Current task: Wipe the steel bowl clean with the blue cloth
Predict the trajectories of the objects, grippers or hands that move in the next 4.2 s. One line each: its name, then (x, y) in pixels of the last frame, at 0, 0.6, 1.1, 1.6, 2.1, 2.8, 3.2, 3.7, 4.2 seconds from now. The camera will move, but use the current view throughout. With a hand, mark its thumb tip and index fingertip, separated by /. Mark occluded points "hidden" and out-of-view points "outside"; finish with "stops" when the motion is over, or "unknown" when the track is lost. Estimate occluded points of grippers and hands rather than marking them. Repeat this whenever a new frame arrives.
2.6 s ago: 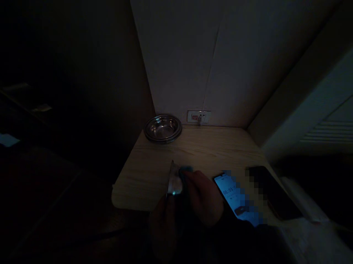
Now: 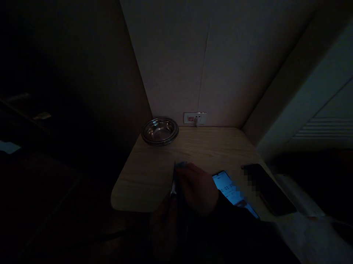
blue cloth: (181, 187) (177, 188) (177, 184) (181, 193) (183, 183) (177, 182) (173, 200) (175, 186) (171, 176)
left hand: (173, 203)/(176, 198) (172, 203)/(174, 197) (176, 207)/(176, 204) (168, 204)/(171, 199) (167, 205)/(166, 200) (169, 205)/(170, 201) (170, 207)/(170, 202) (175, 212)/(172, 205) (168, 202)/(171, 197)
right hand: (179, 187)/(171, 184) (176, 186)/(168, 185) (176, 181)/(169, 180) (180, 169)/(173, 169) (187, 191)/(180, 187) (175, 184)/(168, 181) (172, 187)/(165, 185) (176, 185)/(169, 183) (170, 190)/(164, 187)

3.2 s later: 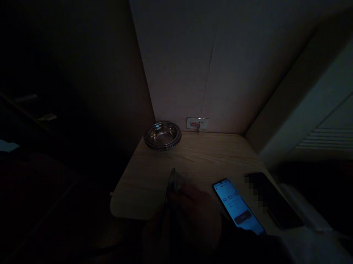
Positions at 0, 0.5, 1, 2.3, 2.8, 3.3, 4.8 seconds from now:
small steel bowl: (175, 187) (175, 190) (171, 188) (170, 189) (170, 188) (170, 189) (165, 188)
blue cloth: (176, 202) (179, 187) (175, 177) (181, 185) (178, 179) (177, 182) (195, 193)
left hand: (173, 209)/(172, 204) (177, 214)/(174, 207) (171, 204)/(173, 199) (175, 206)/(178, 203) (173, 206)/(176, 205) (171, 208)/(174, 208) (157, 211)/(152, 201)
right hand: (176, 189)/(169, 186) (180, 187)/(172, 185) (174, 191)/(168, 188) (180, 193)/(173, 190) (175, 191)/(167, 188) (173, 192)/(165, 189) (203, 176)/(199, 171)

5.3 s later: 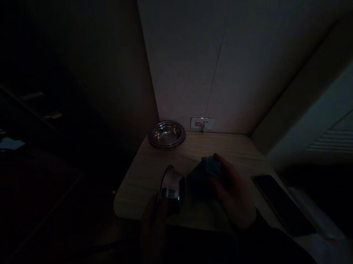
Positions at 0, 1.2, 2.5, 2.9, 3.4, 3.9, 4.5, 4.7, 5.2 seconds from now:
blue cloth: (202, 178) (190, 181) (190, 174) (189, 180) (192, 184) (196, 187) (196, 188) (197, 185) (190, 179)
left hand: (162, 200)/(162, 194) (174, 208)/(173, 203) (171, 208)/(170, 205) (174, 213)/(174, 210) (155, 220)/(155, 215) (160, 227)/(159, 211) (162, 195)/(164, 192) (170, 200)/(168, 197) (179, 207)/(178, 203)
right hand: (212, 176)/(214, 157) (190, 200)/(177, 184) (184, 212)/(172, 190) (189, 207)/(177, 185) (197, 180)/(190, 175) (204, 177)/(197, 174) (208, 181)/(202, 176) (207, 189)/(200, 178) (191, 201)/(179, 189)

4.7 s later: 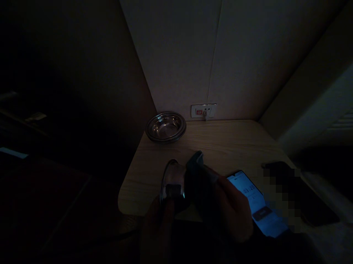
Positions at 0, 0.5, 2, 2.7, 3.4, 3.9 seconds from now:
small steel bowl: (174, 185) (177, 184) (184, 188) (181, 191) (183, 188) (181, 187)
blue cloth: (200, 180) (191, 175) (192, 162) (192, 163) (196, 167) (191, 164)
left hand: (171, 198)/(170, 193) (181, 205)/(180, 199) (187, 208)/(186, 200) (182, 205)/(183, 200) (171, 201)/(171, 191) (174, 212)/(173, 198)
right hand: (212, 185)/(203, 172) (194, 199)/(179, 187) (190, 203)/(178, 181) (188, 179)/(177, 167) (195, 174)/(186, 164) (194, 186)/(181, 172)

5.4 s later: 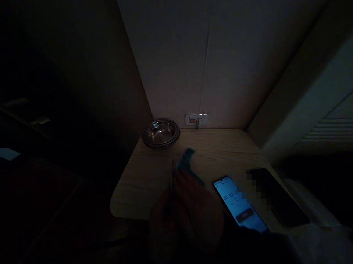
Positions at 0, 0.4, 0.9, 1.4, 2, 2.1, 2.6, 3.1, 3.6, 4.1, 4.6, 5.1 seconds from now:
blue cloth: (186, 165) (185, 166) (184, 161) (184, 168) (183, 165) (184, 162) (185, 157) (188, 159) (186, 158) (193, 178) (192, 175) (185, 169)
left hand: (176, 195)/(177, 183) (176, 197)/(177, 184) (171, 195)/(173, 189) (169, 193)/(171, 188) (175, 197)/(176, 193) (175, 198)/(175, 195) (178, 200)/(178, 195) (177, 205)/(177, 199) (168, 204)/(170, 199) (167, 211)/(166, 197) (172, 195)/(171, 185) (178, 195)/(179, 187)
right hand: (180, 196)/(172, 175) (177, 195)/(168, 176) (186, 170)/(178, 162) (185, 197)/(173, 181) (188, 194)/(174, 181) (190, 194)/(176, 179) (185, 189)/(174, 173) (186, 186)/(175, 171) (186, 165)/(178, 162) (200, 166)/(194, 164) (197, 180)/(189, 171) (190, 191)/(178, 179)

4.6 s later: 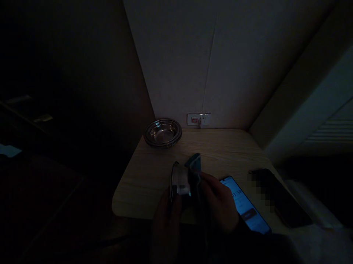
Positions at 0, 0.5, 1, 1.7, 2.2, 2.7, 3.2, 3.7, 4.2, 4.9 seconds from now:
blue cloth: (196, 176) (188, 170) (186, 165) (188, 166) (186, 163) (184, 164) (186, 172) (187, 168) (185, 161) (188, 161)
left hand: (176, 196)/(174, 187) (181, 196)/(181, 188) (179, 197)/(179, 190) (178, 198)/(178, 194) (176, 200)/(179, 195) (178, 201)/(180, 195) (178, 199)/(181, 192) (181, 202)/(183, 196) (178, 201)/(180, 196) (176, 202)/(179, 199)
right hand: (201, 181)/(193, 173) (193, 192)/(181, 180) (194, 191)/(181, 178) (193, 170)/(185, 163) (189, 190)/(178, 178) (184, 194)/(173, 184) (184, 196)/(173, 184) (189, 190)/(177, 177) (184, 191)/(172, 180) (192, 172)/(181, 164)

